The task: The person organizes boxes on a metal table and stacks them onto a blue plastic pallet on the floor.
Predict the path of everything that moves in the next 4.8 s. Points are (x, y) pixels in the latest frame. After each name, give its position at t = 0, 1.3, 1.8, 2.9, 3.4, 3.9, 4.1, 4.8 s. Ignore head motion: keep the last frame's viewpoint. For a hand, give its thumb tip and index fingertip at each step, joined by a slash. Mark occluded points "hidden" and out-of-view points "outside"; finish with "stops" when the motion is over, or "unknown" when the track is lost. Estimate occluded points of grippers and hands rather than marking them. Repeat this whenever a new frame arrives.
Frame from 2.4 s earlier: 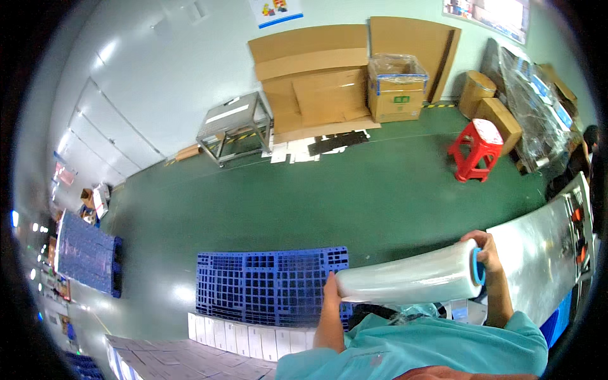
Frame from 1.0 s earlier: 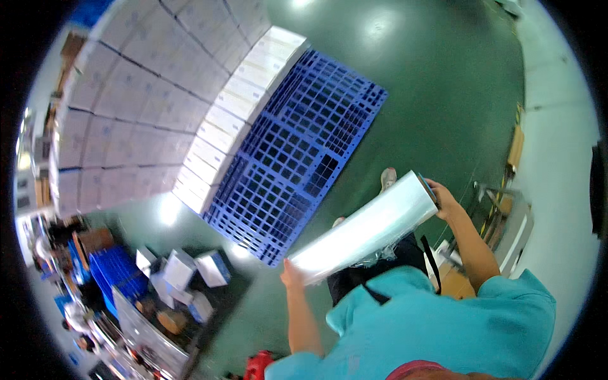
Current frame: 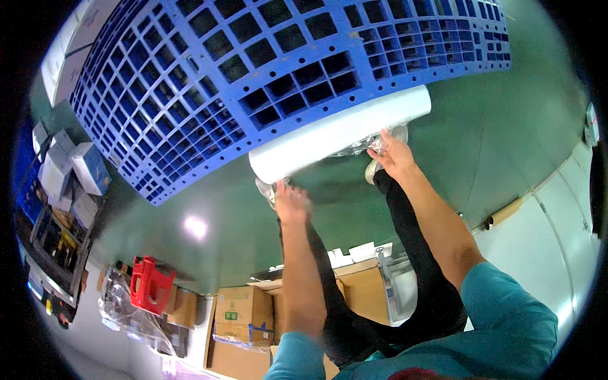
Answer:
roll of clear stretch film: (340, 133) (355, 218) (326, 251) (334, 154) (317, 146) (321, 138) stops

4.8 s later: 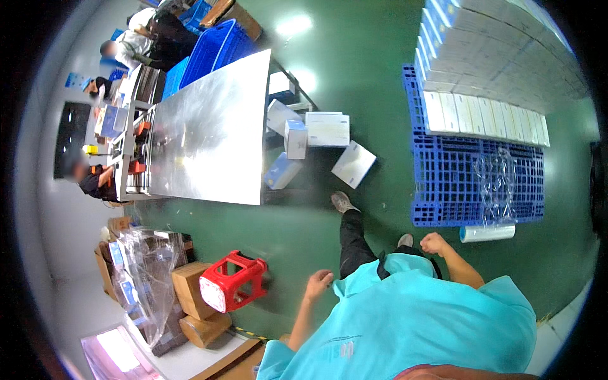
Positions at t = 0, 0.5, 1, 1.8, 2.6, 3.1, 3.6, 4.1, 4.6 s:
white and blue carton: (328, 130) (328, 130) (326, 132) (386, 177) (399, 226) (458, 322) (518, 309) (579, 178) (549, 131)
white and blue carton: (353, 164) (353, 164) (353, 164) (356, 172) (344, 180) (335, 219) (420, 247) (541, 162) (529, 125)
left hand: (331, 275)/(330, 274) (316, 185)/(316, 188) (320, 152)/(323, 153) (340, 165)/(335, 166) (340, 193)/(328, 170) (324, 224)/(301, 196) (409, 237)/(397, 234) (529, 161)/(523, 164) (521, 137)/(514, 134)
right hand: (423, 242)/(422, 244) (377, 151)/(380, 150) (332, 128)/(335, 121) (393, 193)/(408, 191) (400, 250)/(419, 248) (436, 331)/(459, 330) (506, 322)/(518, 318) (579, 192)/(575, 190) (552, 143)/(547, 142)

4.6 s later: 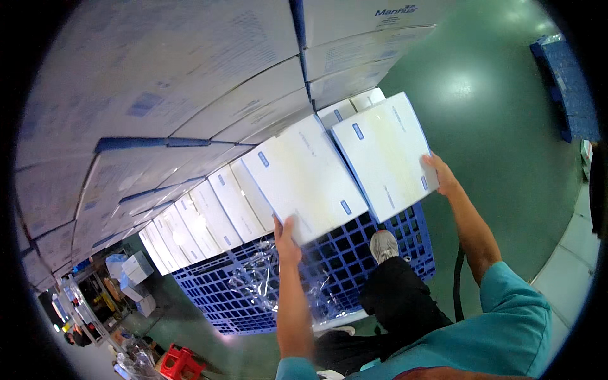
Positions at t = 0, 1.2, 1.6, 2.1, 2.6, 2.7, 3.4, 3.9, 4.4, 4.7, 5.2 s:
white and blue carton: (385, 157) (375, 139) stops
white and blue carton: hidden hidden hidden (88, 333) (88, 333) (88, 333) (88, 333) (88, 333) (88, 333) (81, 323) (95, 330)
white and blue carton: hidden hidden hidden hidden hidden hidden (83, 318) (83, 318) (83, 318) (83, 315) (90, 330)
left hand: (288, 219)/(282, 209) (267, 210)/(254, 199) (313, 359)/(316, 358) outside outside outside outside (156, 371)/(158, 370) (94, 323)/(90, 320) (81, 307)/(79, 303) (93, 329)/(90, 325)
right hand: (424, 158)/(416, 148) (435, 124)/(430, 117) (397, 308)/(407, 279) outside (222, 370)/(227, 368) (208, 375)/(213, 372) (131, 342)/(135, 339) (125, 342)/(131, 340) (95, 324)/(90, 316) (86, 313)/(79, 302) (105, 336)/(104, 334)

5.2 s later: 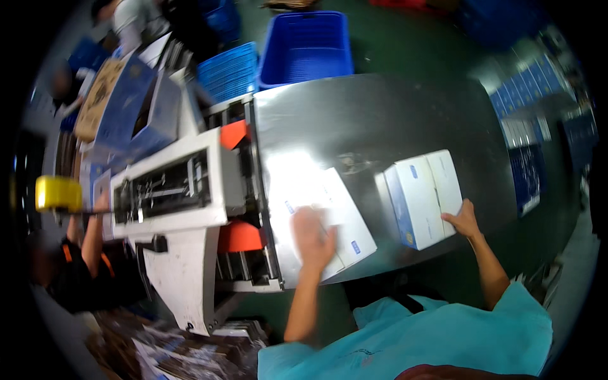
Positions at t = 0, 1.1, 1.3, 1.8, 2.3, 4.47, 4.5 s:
white and blue carton: (425, 199) (534, 190) (539, 176) (555, 156) (539, 137) (535, 129) (535, 129)
white and blue carton: (325, 224) (493, 193) (514, 176) (538, 150) (527, 135) (524, 132) (524, 132)
left hand: (329, 228)/(316, 213) (494, 193)/(481, 190) (515, 174)/(504, 172) (536, 145)/(530, 148) (525, 134)/(520, 136) (515, 169)/(510, 169) (517, 170)/(512, 170)
right hand: (442, 217)/(459, 204) (527, 205)/(517, 196) (535, 192)/(525, 185) (556, 170)/(550, 172) (542, 147)/(537, 149) (544, 159)/(543, 158) (544, 162)/(543, 160)

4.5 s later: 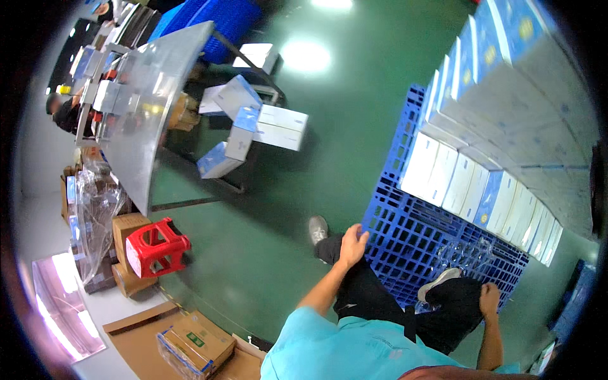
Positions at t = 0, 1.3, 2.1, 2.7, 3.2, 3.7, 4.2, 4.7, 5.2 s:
white and blue carton: (241, 133) hidden (252, 149) (348, 213) (456, 198) (465, 189) stops
left hand: (368, 233)/(360, 225) (165, 131)/(154, 128) (166, 133)/(153, 127) (315, 187)/(315, 189) (448, 196)/(445, 191) (458, 183)/(452, 183) (277, 116)/(272, 98) (196, 78)/(187, 58) (189, 73)/(182, 56)
right hand: (480, 290)/(485, 286) (258, 141)/(268, 137) (246, 152)/(272, 153) (359, 241)/(357, 237) (461, 234)/(454, 239) (466, 220)/(463, 216) (369, 244)/(368, 245) (269, 186)/(279, 185) (296, 122)/(303, 122)

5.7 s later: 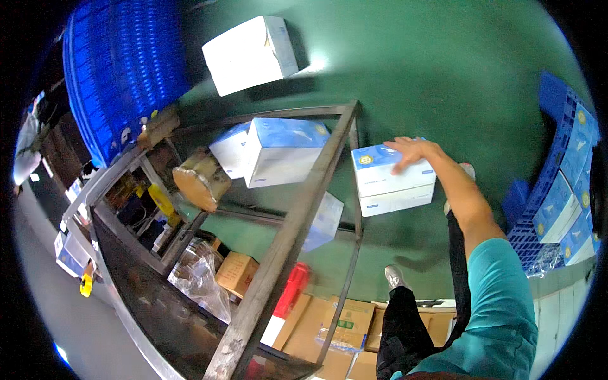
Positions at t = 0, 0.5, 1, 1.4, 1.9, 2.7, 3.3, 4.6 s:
white and blue carton: (393, 178) (435, 210) (505, 308) (563, 251) (570, 239) (571, 254) stops
white and blue carton: (167, 300) (167, 300) (167, 300) (167, 300) (167, 300) (167, 300) (167, 300) (256, 358)
white and blue carton: (125, 265) (125, 265) (125, 265) (125, 265) (125, 265) (125, 265) (125, 265) (167, 297)
left hand: outside/(217, 364) (276, 379)/(211, 358) (490, 314)/(486, 278) (550, 249)/(548, 234) (554, 224)/(549, 215) (402, 341)/(401, 334) (349, 339)/(352, 338) (161, 303)/(131, 288)
right hand: (397, 177)/(388, 142) (435, 228)/(461, 185) (515, 311)/(516, 284) (543, 274)/(541, 260) (548, 258)/(548, 245) (490, 313)/(488, 317) (365, 356)/(365, 347) (266, 356)/(293, 369)

